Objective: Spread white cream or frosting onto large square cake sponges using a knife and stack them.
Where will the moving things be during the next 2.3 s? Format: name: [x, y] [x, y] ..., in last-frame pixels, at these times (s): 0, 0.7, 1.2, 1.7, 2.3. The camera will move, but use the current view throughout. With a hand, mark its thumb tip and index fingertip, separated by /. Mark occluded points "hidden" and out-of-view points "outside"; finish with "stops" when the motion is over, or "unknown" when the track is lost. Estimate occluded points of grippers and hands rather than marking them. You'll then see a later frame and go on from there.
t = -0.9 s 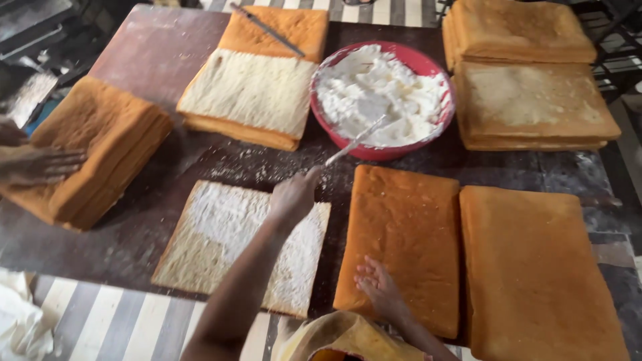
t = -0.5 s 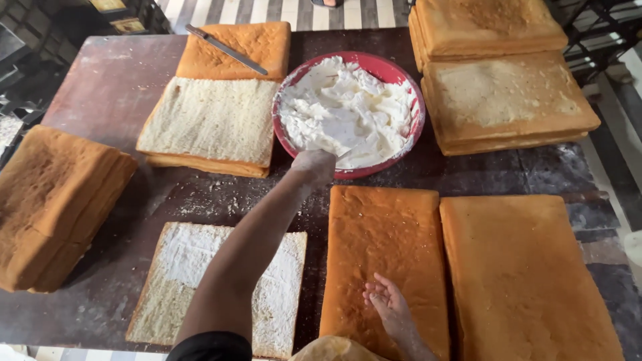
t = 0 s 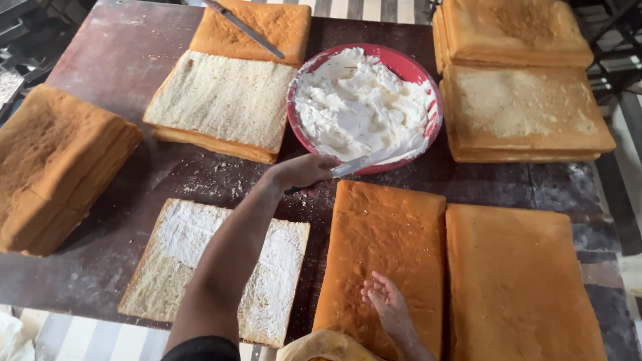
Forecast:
frosting-coated spreading knife: [356, 164] [153, 320] [146, 318] [115, 267] [140, 267]
left hand: [331, 174]/[341, 165] outside/[143, 357] [122, 356]/[138, 333] [89, 303]/[103, 285] [104, 295]/[115, 283]
right hand: [373, 291]/[374, 274] [326, 310]/[323, 291] [273, 327]/[273, 309] [246, 340]/[250, 321] [270, 343]/[286, 328]

